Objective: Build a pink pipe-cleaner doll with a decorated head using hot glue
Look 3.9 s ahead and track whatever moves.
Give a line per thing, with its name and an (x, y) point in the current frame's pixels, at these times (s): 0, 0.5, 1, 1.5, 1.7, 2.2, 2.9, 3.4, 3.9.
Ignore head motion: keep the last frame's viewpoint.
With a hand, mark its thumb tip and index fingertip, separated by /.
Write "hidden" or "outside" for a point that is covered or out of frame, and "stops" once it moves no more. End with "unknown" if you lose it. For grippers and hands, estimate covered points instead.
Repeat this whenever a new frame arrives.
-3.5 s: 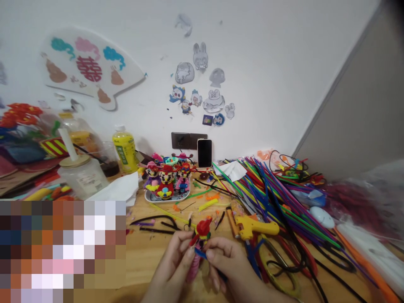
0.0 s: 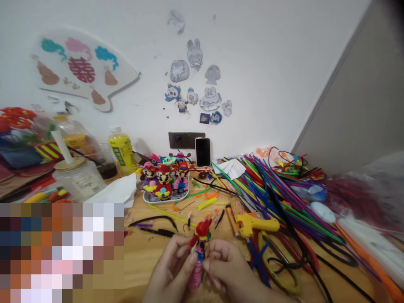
pink pipe-cleaner doll with red headdress: (199, 255) (201, 257) (201, 258) (201, 257) (201, 257) (198, 254) (200, 256) (199, 246) (199, 250)
left hand: (199, 252)/(196, 251) (199, 252)/(196, 245) (201, 250)/(199, 248) (201, 249)/(202, 248) (201, 252)/(202, 249) (204, 251)/(202, 247) (202, 253)/(206, 241) (202, 247)/(202, 242) (205, 260)/(206, 244)
right hand: (200, 262)/(208, 265) (209, 250)/(212, 248) (206, 248)/(209, 243) (206, 249)/(202, 244) (205, 251)/(202, 249) (205, 251)/(201, 245) (206, 249)/(211, 253) (206, 243)/(202, 245) (212, 249)/(208, 234)

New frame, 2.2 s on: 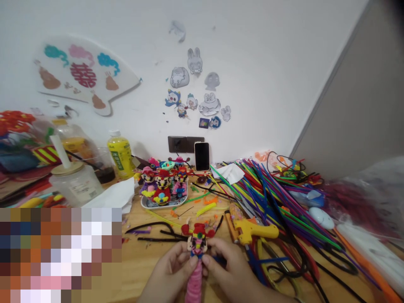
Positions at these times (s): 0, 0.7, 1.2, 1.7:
pink pipe-cleaner doll with red headdress: (196, 263) (199, 265) (198, 254) (198, 259)
left hand: (202, 260)/(201, 255) (201, 262)/(205, 249) (201, 255)/(201, 250) (204, 270)/(205, 252)
right hand: (204, 259)/(199, 253) (204, 258)/(210, 261) (205, 251)/(201, 253) (211, 257)/(207, 242)

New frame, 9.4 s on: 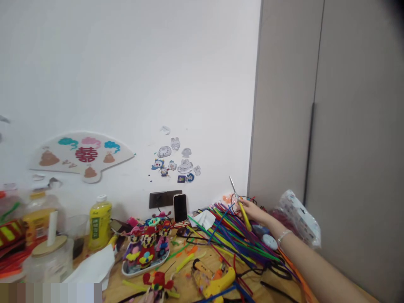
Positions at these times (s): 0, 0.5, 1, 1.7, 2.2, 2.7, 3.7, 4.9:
pink pipe-cleaner doll with red headdress: hidden hidden (192, 214) (214, 219) (214, 222) (216, 226) (220, 234) (218, 236)
yellow-handled scissors: (242, 208) (223, 238) (224, 242) (227, 249) (224, 246) (231, 244) (234, 241) (229, 238)
blue pipe cleaner: hidden hidden (216, 200) (240, 211) (245, 222) (249, 224) (257, 228) (245, 225)
right hand: (237, 205)/(235, 203) (219, 243)/(218, 227) unknown

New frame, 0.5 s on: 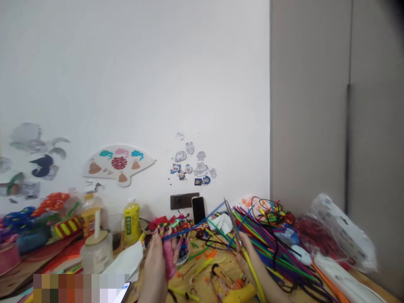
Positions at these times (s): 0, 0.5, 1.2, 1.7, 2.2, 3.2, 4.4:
pink pipe-cleaner doll with red headdress: hidden (205, 219) (228, 225) (228, 229) (230, 233) (235, 241) (234, 244)
yellow-handled scissors: (241, 246) (242, 251) (245, 258) (243, 254) (249, 254) (252, 250) (248, 246)
blue pipe cleaner: hidden (229, 206) (257, 217) (264, 230) (268, 233) (277, 238) (265, 234)

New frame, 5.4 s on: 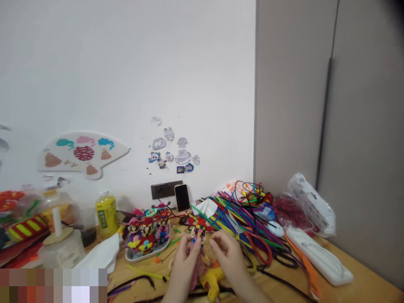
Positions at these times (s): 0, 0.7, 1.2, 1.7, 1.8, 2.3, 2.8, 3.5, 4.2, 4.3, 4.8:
pink pipe-cleaner doll with red headdress: (196, 248) (201, 251) (203, 255) (204, 255) (205, 254) (203, 252) (203, 251) (207, 253) (199, 261) (196, 260) (192, 274)
left hand: (201, 235)/(198, 242) (207, 243)/(204, 250) (207, 240)/(207, 250) (204, 239)/(207, 255) (205, 238)/(207, 253) (202, 238)/(206, 248) (203, 238)/(206, 248) (203, 243)/(207, 258) (196, 238)/(204, 264) (194, 240)/(204, 267) (197, 261)/(198, 258)
right hand: (213, 239)/(211, 242) (206, 248)/(205, 252) (210, 246)/(208, 250) (207, 243)/(209, 240) (206, 244)/(208, 240) (204, 247)/(205, 249) (204, 247)/(206, 255) (205, 250)/(210, 258) (206, 242)/(205, 250) (208, 239)/(205, 250) (198, 252)/(198, 259)

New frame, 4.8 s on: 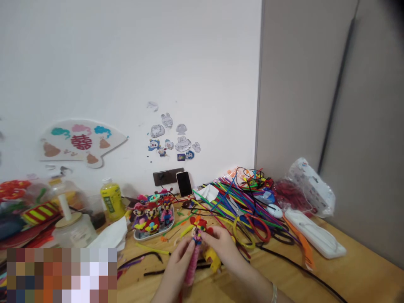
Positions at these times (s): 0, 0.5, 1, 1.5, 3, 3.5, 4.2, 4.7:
pink pipe-cleaner doll with red headdress: (194, 251) (193, 261) (149, 252) (137, 254) hidden (146, 251) (159, 256) (159, 262)
yellow hot glue gun: (213, 257) (213, 257) (202, 257) (214, 251) (202, 256) stops
long black pipe cleaner: hidden hidden hidden hidden hidden (211, 223) (185, 266) (185, 266)
left hand: (198, 240)/(200, 238) (197, 268)/(199, 258) (151, 255)/(156, 253) (142, 252)/(145, 253) unknown
right hand: (199, 233)/(199, 238) (195, 241)/(193, 245) (204, 236)/(200, 239) (187, 274)/(186, 274) (241, 183)/(241, 185) (207, 224)/(200, 227) (168, 275)/(163, 262) (150, 279)/(152, 267)

